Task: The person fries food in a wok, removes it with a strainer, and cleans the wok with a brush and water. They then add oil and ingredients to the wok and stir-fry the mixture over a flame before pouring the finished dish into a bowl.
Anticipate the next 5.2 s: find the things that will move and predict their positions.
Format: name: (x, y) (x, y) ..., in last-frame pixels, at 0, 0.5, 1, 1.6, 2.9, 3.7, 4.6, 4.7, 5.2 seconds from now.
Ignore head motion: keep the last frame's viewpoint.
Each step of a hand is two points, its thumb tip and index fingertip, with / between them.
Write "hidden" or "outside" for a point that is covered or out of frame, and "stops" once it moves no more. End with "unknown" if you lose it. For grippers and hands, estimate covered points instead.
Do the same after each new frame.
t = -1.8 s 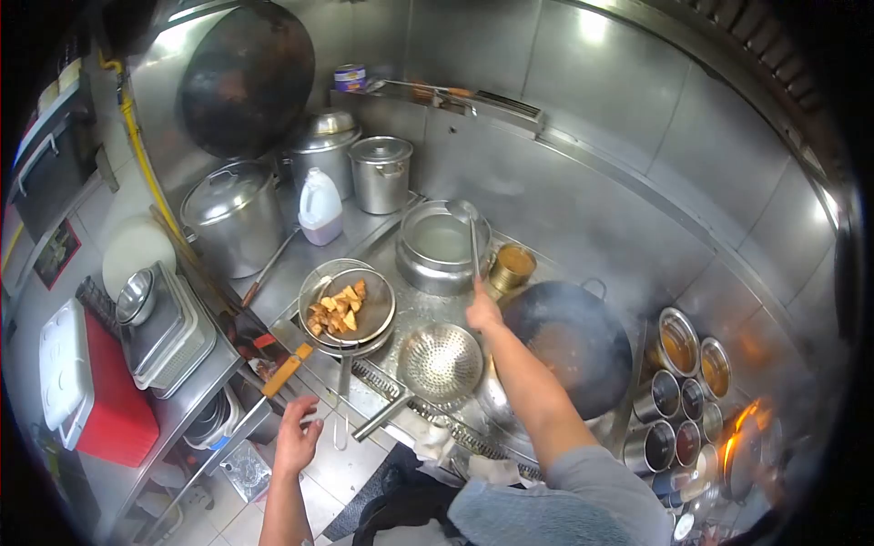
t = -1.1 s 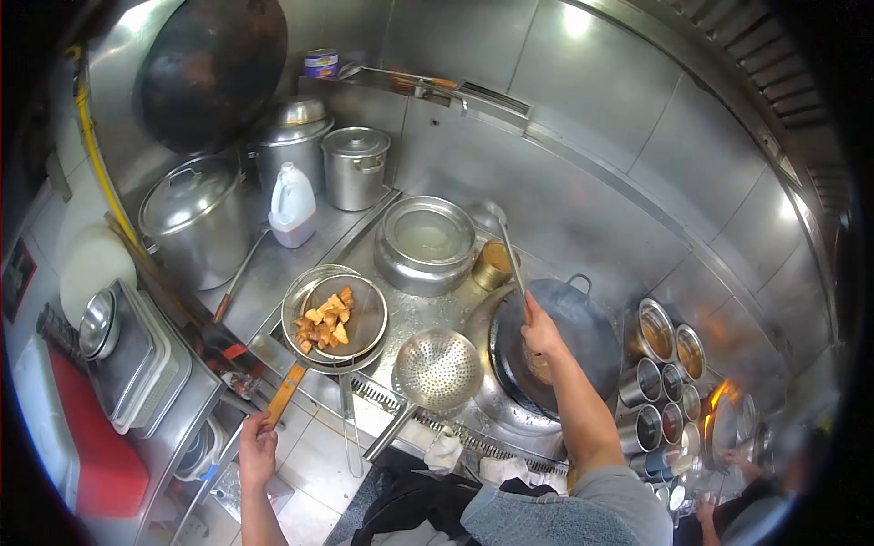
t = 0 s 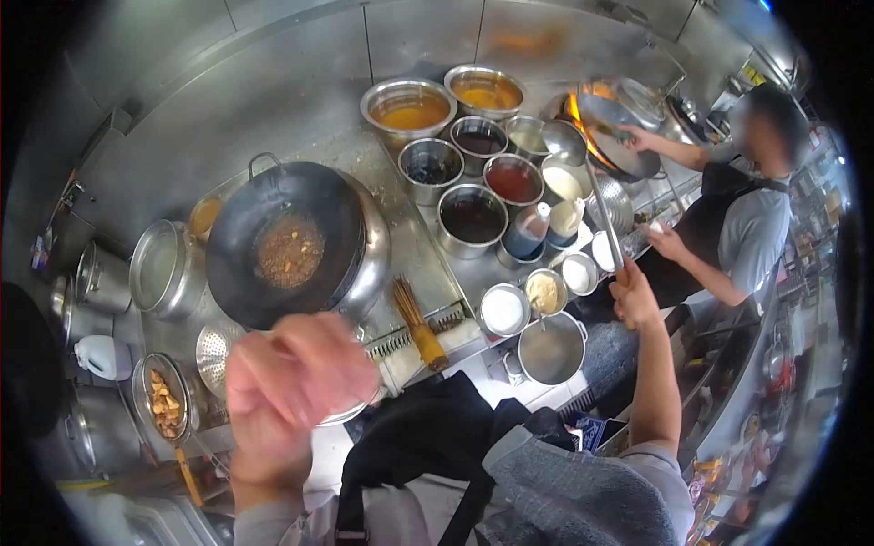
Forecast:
long metal ladle: (598, 198) (599, 219) (599, 213) (622, 225) (175, 363) (216, 347) (128, 435) stops
wire skimmer with wooden handle: (167, 409) (167, 409) (167, 409) (167, 409) (167, 409) (167, 418) (193, 294) (200, 283) (199, 330)
fine mesh strainer with metal handle: (168, 396) (168, 396) (168, 396) (168, 396) (168, 396) (164, 392) (250, 250) (264, 238) (189, 251)
fried food pieces: (164, 403) (164, 403) (164, 403) (164, 403) (164, 403) (163, 406) (246, 272) (269, 259) (280, 263)
left hand: (278, 420)/(290, 402) outside outside/(570, 526) (264, 354)/(279, 350) (210, 465)/(208, 458) (201, 460)/(200, 458) (240, 399)/(226, 389) (238, 395)/(219, 383) (229, 411)/(221, 402)
right hand: (612, 284)/(619, 254) (614, 289)/(621, 255) (619, 277)/(621, 265) (586, 300)/(599, 271) (332, 366)/(324, 320) (367, 349)/(345, 309) (314, 364)/(305, 338) (337, 350)/(328, 324) (255, 369)/(247, 352)

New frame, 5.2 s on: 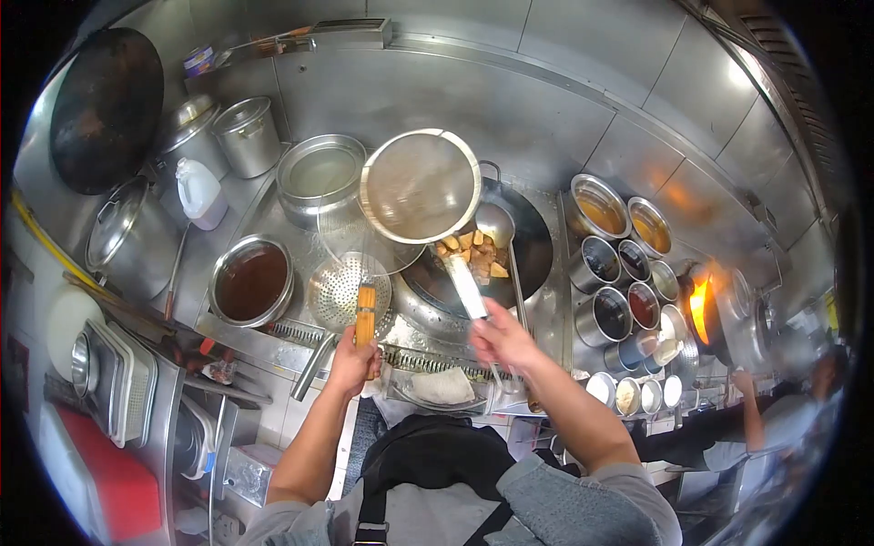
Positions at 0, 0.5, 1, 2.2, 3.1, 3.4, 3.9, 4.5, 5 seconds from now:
long metal ladle: (516, 284) (472, 279) (507, 276) (561, 319) (573, 309) (551, 334) (570, 304) (645, 227) (642, 215)
black wok: (481, 253) (481, 253) (481, 253) (469, 278) (462, 275) (472, 251) (474, 242) stops
wire skimmer with wooden handle: (369, 253) (261, 288) (243, 290) stops
fine mesh strainer with metal handle: (421, 188) (269, 257) (250, 270) stops
small white cloth: (368, 375) (368, 375) (368, 375) (436, 361) (433, 375) (446, 320) (420, 338) (363, 388) (449, 315)
fried food pieces: (472, 254) (472, 254) (472, 254) (470, 246) (471, 229) (464, 252) stops
left hand: (376, 339)/(369, 326) (265, 370)/(262, 359) (313, 342)/(305, 324) (446, 348)/(451, 343) (445, 361)/(447, 355) (451, 311)/(456, 313) (429, 311)/(431, 328) (375, 370)/(376, 364) (449, 293)/(461, 303)
right hand: (477, 322)/(468, 305) (503, 327)/(495, 326) (554, 370)/(562, 347) (591, 403)/(584, 359) (603, 379)/(592, 335) (594, 377)/(575, 336) (635, 380)/(613, 335) (624, 262)/(627, 242) (666, 301)/(664, 259)

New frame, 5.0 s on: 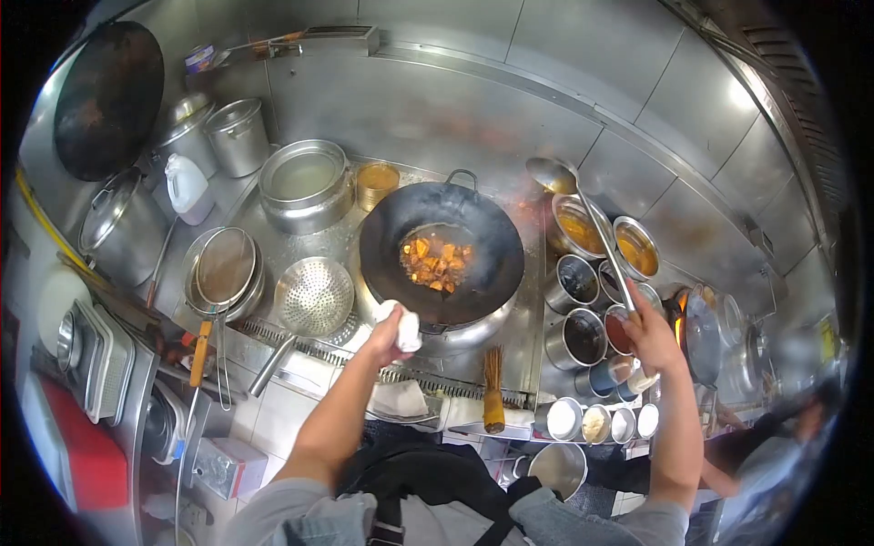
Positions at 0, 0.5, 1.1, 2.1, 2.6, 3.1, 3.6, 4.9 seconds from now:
long metal ladle: (595, 229) (530, 257) (549, 259) (424, 341) (432, 323) (475, 355) (441, 318) hidden
black wok: (441, 254) (432, 278) (430, 284) (442, 277) (432, 269) (436, 268) (442, 280) outside
small white cloth: (403, 326) (405, 337) (385, 340) (388, 356) (390, 331) (363, 355) (365, 330) outside
fried food pieces: (436, 262) (417, 286) (417, 284) (431, 255) (426, 257) (445, 282) (451, 248) hidden
left hand: (402, 305)/(414, 316) (406, 321)/(415, 321) (387, 332)/(395, 333) (390, 357)/(387, 345) (396, 324)/(401, 327) (373, 361)/(359, 335) (373, 332)/(380, 328) outside
right hand: (629, 328)/(631, 282) (575, 430)/(588, 363) (534, 415)/(567, 361) (434, 402)/(443, 372) (466, 363)/(464, 358) (512, 405)/(500, 381) (454, 389)/(453, 359) unknown

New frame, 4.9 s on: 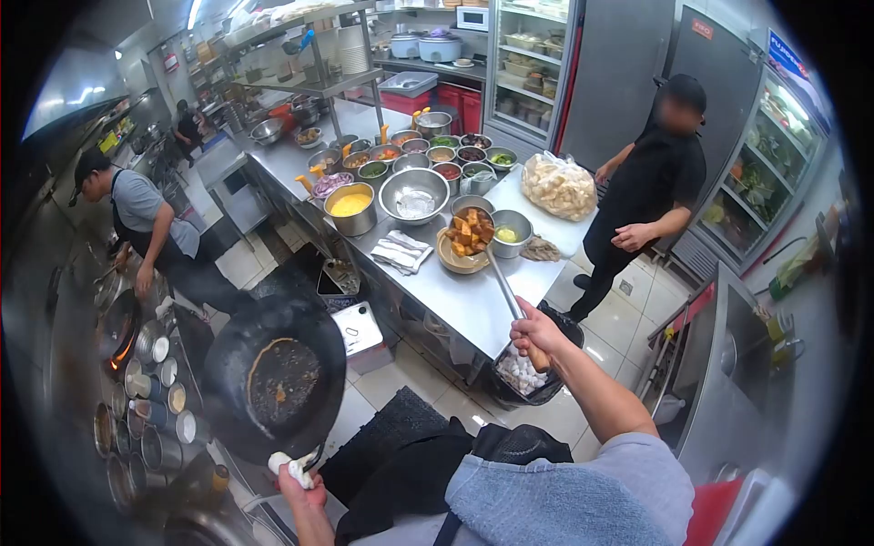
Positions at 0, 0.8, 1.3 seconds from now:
long metal ladle: (501, 283) (501, 264) (492, 259)
fried food pieces: (470, 232) (463, 249) (463, 249)
left hand: (285, 457)/(294, 456) outside outside
right hand: (513, 324)/(516, 295) (534, 335)/(529, 298) (521, 344)/(522, 305)

